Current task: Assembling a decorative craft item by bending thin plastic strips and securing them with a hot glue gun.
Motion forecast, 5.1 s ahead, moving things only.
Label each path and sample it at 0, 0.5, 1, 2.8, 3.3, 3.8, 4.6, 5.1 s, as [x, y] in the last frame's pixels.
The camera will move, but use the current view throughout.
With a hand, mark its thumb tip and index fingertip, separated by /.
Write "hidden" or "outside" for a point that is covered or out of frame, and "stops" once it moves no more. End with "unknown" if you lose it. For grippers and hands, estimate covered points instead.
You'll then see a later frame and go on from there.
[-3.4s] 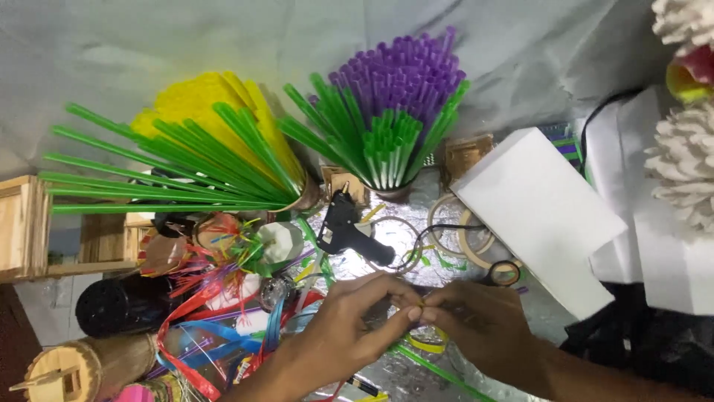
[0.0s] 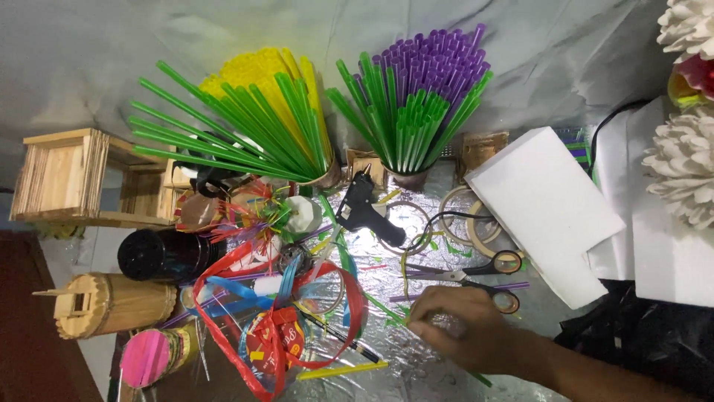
thin curled yellow plastic strip: hidden [437, 312] [442, 304] [418, 298] [417, 300] [431, 304] stops
short thin metal wire: hidden [410, 279] [420, 274] [397, 266] [396, 268] [408, 280] [406, 272] [408, 266]
right hand: [409, 328]/[413, 324] [438, 286]/[427, 274] [428, 267]/[421, 249] [414, 278]/[408, 274] [411, 280]/[407, 272] [408, 279]/[404, 272] [413, 275]/[411, 264] [411, 271]/[409, 265]

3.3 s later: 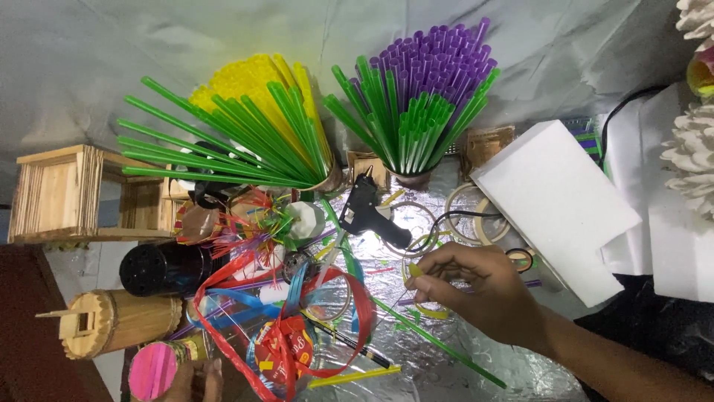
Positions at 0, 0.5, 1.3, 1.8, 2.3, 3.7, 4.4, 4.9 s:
thin curled yellow plastic strip: [426, 306] [442, 311] [444, 315] [444, 311] [442, 309] [434, 300] [434, 314] [436, 309]
short thin metal wire: [404, 274] [416, 287] [414, 277] [415, 271] [412, 266] [418, 264] [419, 269] [420, 274]
left hand: [220, 359]/[215, 370] [416, 285]/[417, 270] [411, 275]/[415, 271] [413, 271]/[415, 267] [409, 267]/[409, 269] [413, 271]/[417, 267] [415, 280]/[419, 269] [416, 282]/[422, 277]
right hand: [419, 286]/[415, 277] [417, 286]/[412, 279] [421, 280]/[419, 268] [419, 276]/[417, 270] [416, 280]/[414, 262] [426, 267]/[421, 263] [421, 277]/[421, 271] [422, 281]/[424, 273]

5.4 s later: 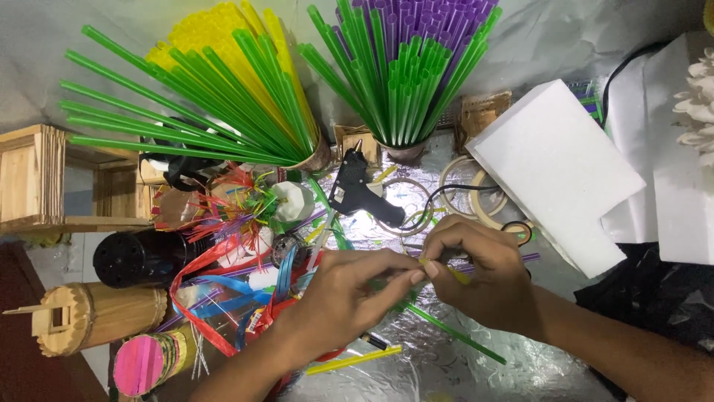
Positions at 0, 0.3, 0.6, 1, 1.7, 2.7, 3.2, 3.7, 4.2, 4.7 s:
black hot glue gun: [356, 189] [356, 189] [356, 189] [356, 189] [356, 189] [356, 189] [356, 189] [360, 220] [458, 264] [466, 246]
thin curled yellow plastic strip: [455, 274] [452, 263] [352, 230] [383, 252] [445, 295] [428, 296] [414, 262] stops
short thin metal wire: [421, 265] hidden hidden hidden hidden [400, 258] [339, 231] [339, 226] [339, 222] [339, 218]
left hand: [418, 279]/[424, 271] [352, 285]/[358, 265] [250, 261]/[256, 258] [235, 267]/[241, 263] [379, 315]/[373, 277] [391, 264]/[398, 257] [325, 243]/[335, 232] [264, 269]/[270, 259] [345, 245]/[356, 231] [328, 229]/[340, 224]
right hand: [423, 262]/[425, 264] [425, 249]/[418, 245] [318, 216]/[318, 217] [283, 205]/[282, 200] [399, 282]/[399, 278] [409, 271]/[409, 262] [366, 229]/[376, 178] [380, 228]/[382, 202] [511, 236]/[432, 232] [447, 268]/[453, 270]

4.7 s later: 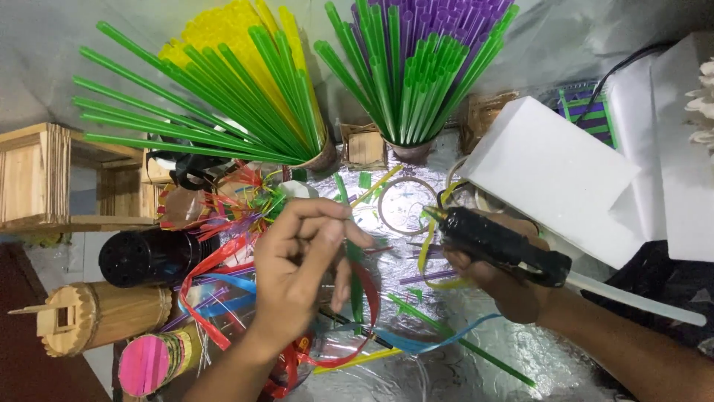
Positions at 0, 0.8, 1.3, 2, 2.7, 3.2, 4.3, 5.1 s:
black hot glue gun: [499, 246] [473, 257] [475, 258] [473, 252] [473, 246] [478, 275] [477, 256] [469, 258]
short thin metal wire: [351, 218] [397, 233] [398, 233] [399, 231] [399, 224] [401, 223] [410, 238] [411, 239]
left hand: [340, 229]/[352, 224] [380, 242]/[389, 237] [384, 244]/[393, 239] [383, 241]/[392, 236] [382, 234]/[395, 230] [387, 227]/[399, 227] [398, 242]/[407, 238] [401, 247]/[409, 243]
right hand: [460, 268]/[464, 270] [444, 285]/[442, 257] [444, 285]/[448, 259] [444, 277]/[455, 259] [442, 269]/[447, 253] [453, 298]/[452, 268] [449, 262]/[449, 256] [445, 272]/[447, 259]

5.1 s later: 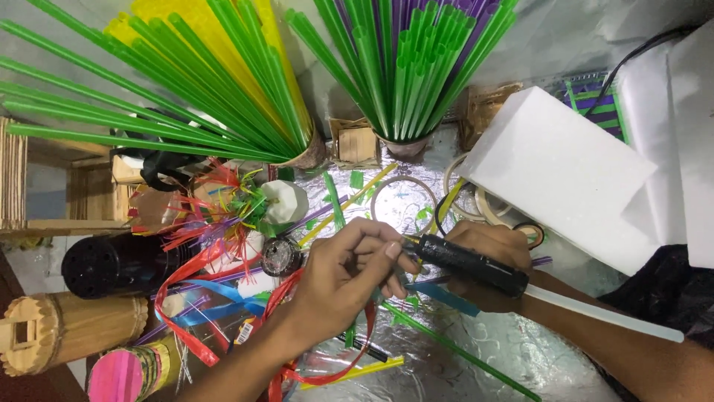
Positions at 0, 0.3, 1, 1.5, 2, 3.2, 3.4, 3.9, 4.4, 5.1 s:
black hot glue gun: [470, 264] [472, 262] [359, 191] stops
thin curled yellow plastic strip: [440, 214] [440, 214] [440, 214] [440, 214] [440, 214] [490, 300] [449, 320] [436, 321] [459, 293] [446, 286]
short thin metal wire: [405, 242] [404, 240] [350, 254] [357, 240] hidden hidden hidden hidden [410, 248] [405, 241]
left hand: [395, 251]/[403, 247] [389, 247]/[398, 241] [332, 264]/[343, 257] [342, 249]/[350, 243] [364, 247]/[374, 248] [356, 240]/[371, 245] [379, 255]/[398, 257] [412, 272]/[412, 277] [398, 255]/[404, 254] [390, 252]/[396, 262]
right hand: [442, 278]/[444, 263] [440, 274]/[443, 252] [378, 213]/[371, 171] [414, 223]/[415, 206] [450, 268]/[448, 283] [481, 306]/[472, 302] [425, 306]/[446, 316] [406, 313]/[412, 274] [433, 245]/[425, 238] [426, 256]/[426, 241]

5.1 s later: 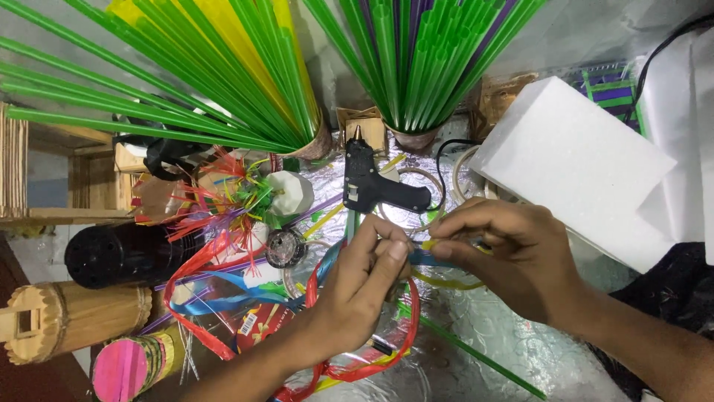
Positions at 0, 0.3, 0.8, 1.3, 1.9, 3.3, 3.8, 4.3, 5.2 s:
thin curled yellow plastic strip: [455, 281] [454, 280] [454, 281] [456, 287] [459, 289] [459, 296] stops
short thin metal wire: [415, 234] [419, 240] [420, 239] [422, 240] [424, 245] [429, 245] [430, 253] [427, 259] [427, 266]
left hand: [399, 246]/[405, 257] [405, 252]/[412, 262] [409, 253]/[413, 263] [412, 255]/[416, 265] [416, 259]/[418, 267] [414, 263]/[424, 241] [409, 266]/[424, 251] [412, 269]/[421, 259] [417, 273]/[417, 273]
right hand: [436, 250]/[436, 235] [434, 249]/[436, 234] [431, 246]/[436, 234] [429, 248]/[430, 234] [430, 249]/[427, 233] [432, 253]/[434, 241] [433, 262]/[436, 245] [433, 264]/[436, 257] [433, 268]/[431, 255]

